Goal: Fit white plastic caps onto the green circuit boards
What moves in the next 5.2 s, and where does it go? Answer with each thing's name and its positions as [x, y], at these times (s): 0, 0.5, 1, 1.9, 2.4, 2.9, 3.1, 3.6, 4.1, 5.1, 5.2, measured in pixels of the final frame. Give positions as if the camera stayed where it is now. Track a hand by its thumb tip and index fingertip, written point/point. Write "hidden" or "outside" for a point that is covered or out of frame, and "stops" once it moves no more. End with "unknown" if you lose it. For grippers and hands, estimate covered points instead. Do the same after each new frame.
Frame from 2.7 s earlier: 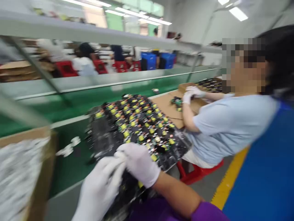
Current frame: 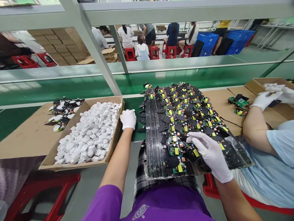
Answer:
left hand: [134, 113]/[132, 115] [135, 111]/[134, 114] [164, 129]/[164, 134] [173, 147]/[173, 141] [178, 155]/[181, 152] [176, 152]/[181, 152] [176, 157]/[178, 157] [173, 177]/[163, 176] [140, 112]/[137, 113] [148, 126]/[148, 126] [156, 131]/[155, 133]
right hand: [192, 140]/[188, 136] [191, 142]/[185, 138] [173, 140]/[172, 131] [168, 162]/[163, 131] [179, 183]/[166, 134] [185, 182]/[166, 134] [192, 198]/[161, 144] outside/[153, 205] [201, 169]/[190, 151] [194, 160]/[188, 132] [189, 162]/[183, 129]

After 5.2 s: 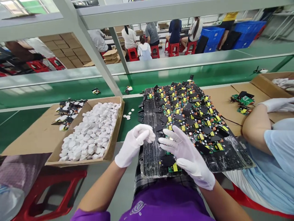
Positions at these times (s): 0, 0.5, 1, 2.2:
left hand: [150, 130]/[150, 132] [158, 137]/[159, 140] [162, 141]/[161, 147] [165, 142]/[167, 138]
right hand: [180, 162]/[176, 129] [177, 158]/[178, 128] [184, 158]/[181, 124] [170, 160]/[165, 141]

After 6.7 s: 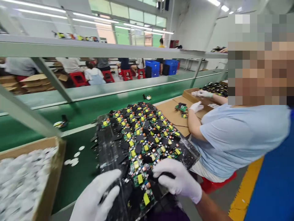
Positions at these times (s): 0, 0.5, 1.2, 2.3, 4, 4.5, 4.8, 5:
green circuit board with black flap: [144, 199] [144, 199] [144, 199] [154, 173] [146, 151] [153, 147] [155, 146] [150, 146]
right hand: [157, 180]/[154, 179] [180, 159]/[176, 154] [152, 199]/[146, 186] [144, 179]/[142, 168] [145, 154]/[144, 145] [153, 150]/[148, 140] [154, 150]/[153, 142] [152, 150]/[150, 142]

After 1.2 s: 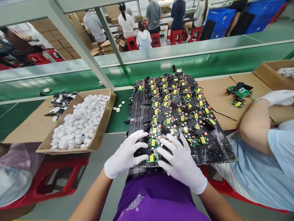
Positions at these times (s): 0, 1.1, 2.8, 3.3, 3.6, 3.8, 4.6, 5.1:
green circuit board with black flap: [152, 158] [166, 143] [166, 122] [174, 121] [176, 121] [172, 119] [156, 119] [148, 125]
white plastic cap: hidden hidden hidden hidden hidden [138, 126] [147, 118] hidden
left hand: [147, 154]/[148, 149] [140, 123]/[142, 120] unknown
right hand: [159, 159]/[157, 148] [157, 142]/[158, 134] [164, 124]/[166, 115] [174, 124]/[172, 113] [174, 125]/[176, 117] [172, 123]/[174, 115] [153, 124]/[156, 115] [145, 131]/[147, 119]

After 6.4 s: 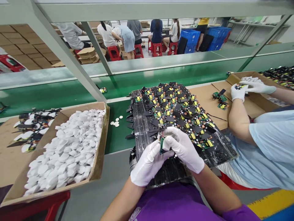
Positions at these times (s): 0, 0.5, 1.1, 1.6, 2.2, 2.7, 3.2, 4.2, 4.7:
green circuit board with black flap: [164, 144] [161, 142] [163, 142] [162, 146] [162, 153] [161, 150] [161, 148] [160, 143] [161, 149]
left hand: [161, 144]/[169, 141] [160, 142]/[165, 136] [158, 137]/[169, 140] [156, 141]/[163, 144] [157, 147]/[170, 143] [155, 141]/[170, 146] [155, 140]/[167, 147] [158, 145]/[163, 132] [160, 141]/[168, 137]
right hand: [166, 139]/[161, 132] [160, 154]/[157, 143] [162, 154]/[160, 140] [156, 155]/[156, 142] [160, 160]/[158, 153] [160, 159]/[159, 154] [164, 159]/[164, 151] [161, 149]/[161, 140] [160, 155]/[161, 151]

